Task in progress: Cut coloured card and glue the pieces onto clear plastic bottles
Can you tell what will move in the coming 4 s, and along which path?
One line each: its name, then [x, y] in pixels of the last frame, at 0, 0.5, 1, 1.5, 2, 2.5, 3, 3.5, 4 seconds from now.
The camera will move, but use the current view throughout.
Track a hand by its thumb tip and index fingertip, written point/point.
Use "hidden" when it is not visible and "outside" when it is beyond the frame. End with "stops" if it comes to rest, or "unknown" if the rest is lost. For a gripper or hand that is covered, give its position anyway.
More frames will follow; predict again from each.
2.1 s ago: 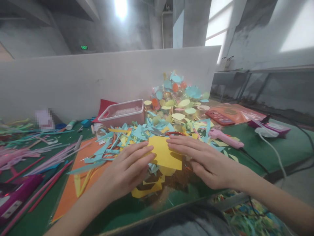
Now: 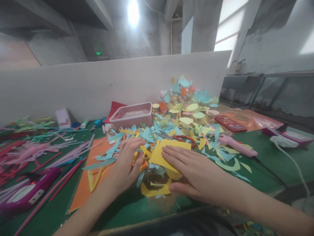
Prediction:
yellow card piece: [167, 154] [167, 154] [167, 156] [166, 154] [167, 156] [172, 156] [171, 147] [173, 141] [172, 155]
left hand: [138, 153]/[146, 145] [139, 152]/[146, 144] [141, 151]/[146, 144] [144, 144]/[147, 143] [159, 144]/[161, 149] [173, 150]/[173, 153] [170, 152]/[171, 153] unknown
right hand: [167, 189]/[161, 152] [167, 189]/[161, 153] [168, 191]/[162, 154] [170, 189]/[162, 152] [173, 184]/[163, 159] [179, 170]/[171, 162] [178, 161]/[173, 153] [180, 150]/[173, 142] [181, 163]/[172, 153]

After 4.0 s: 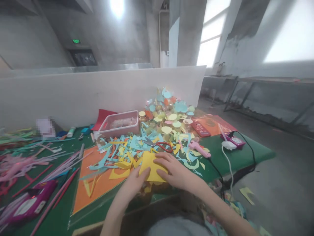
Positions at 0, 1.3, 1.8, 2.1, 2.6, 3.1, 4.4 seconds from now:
yellow card piece: [152, 167] [152, 169] [153, 169] [148, 170] [134, 166] [131, 168] [127, 164]
yellow-handled scissors: hidden hidden hidden [167, 147] [162, 170] [160, 172] [158, 172]
left hand: [153, 167]/[152, 171] [141, 169]/[135, 166] [153, 171]/[150, 162] [149, 170]/[146, 162] [135, 167]/[132, 161] [132, 169]/[130, 165] [134, 168]/[130, 162]
right hand: [157, 173]/[152, 165] [155, 146]/[160, 144] unknown

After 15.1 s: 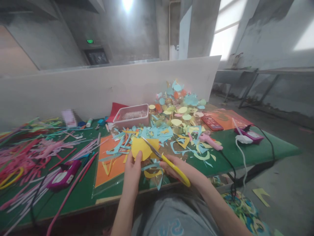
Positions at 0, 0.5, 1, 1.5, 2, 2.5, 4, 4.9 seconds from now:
yellow card piece: [142, 147] [142, 149] [143, 150] [140, 151] [143, 152] [142, 152] [141, 155] [135, 150]
right hand: [156, 164]/[166, 169] [157, 166]/[166, 168] [158, 169]/[165, 168] [156, 167]/[166, 169] [160, 167]/[167, 168] [159, 169]/[167, 168] [159, 172]/[165, 170] [167, 153]/[172, 152]

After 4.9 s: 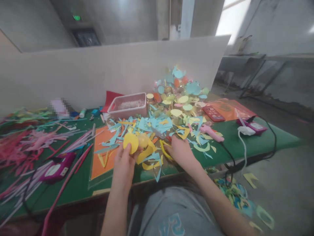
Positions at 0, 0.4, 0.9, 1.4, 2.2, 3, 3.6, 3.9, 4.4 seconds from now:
yellow card piece: [130, 143] [131, 138] [131, 132] [138, 125] [142, 124] [147, 126] [132, 135] [129, 139] [150, 144]
clear plastic bottle with yellow base: [142, 142] [142, 141] [138, 141] [145, 135] [145, 133] [154, 134] [140, 144] [136, 150] [154, 160]
left hand: [132, 143]/[132, 140] [132, 142]/[134, 139] [136, 136]/[135, 136] [143, 127]/[138, 128] [145, 126]/[143, 127] [151, 127]/[151, 133] [134, 136]/[139, 138] [129, 141]/[136, 141] [148, 147]/[158, 146]
right hand: [165, 145]/[170, 144] [151, 137]/[150, 131] [140, 137]/[139, 133] [148, 130]/[145, 128] [151, 127]/[147, 126] [156, 128]/[157, 132] [154, 133]/[157, 142] [165, 140]/[168, 149] [165, 146]/[161, 142]

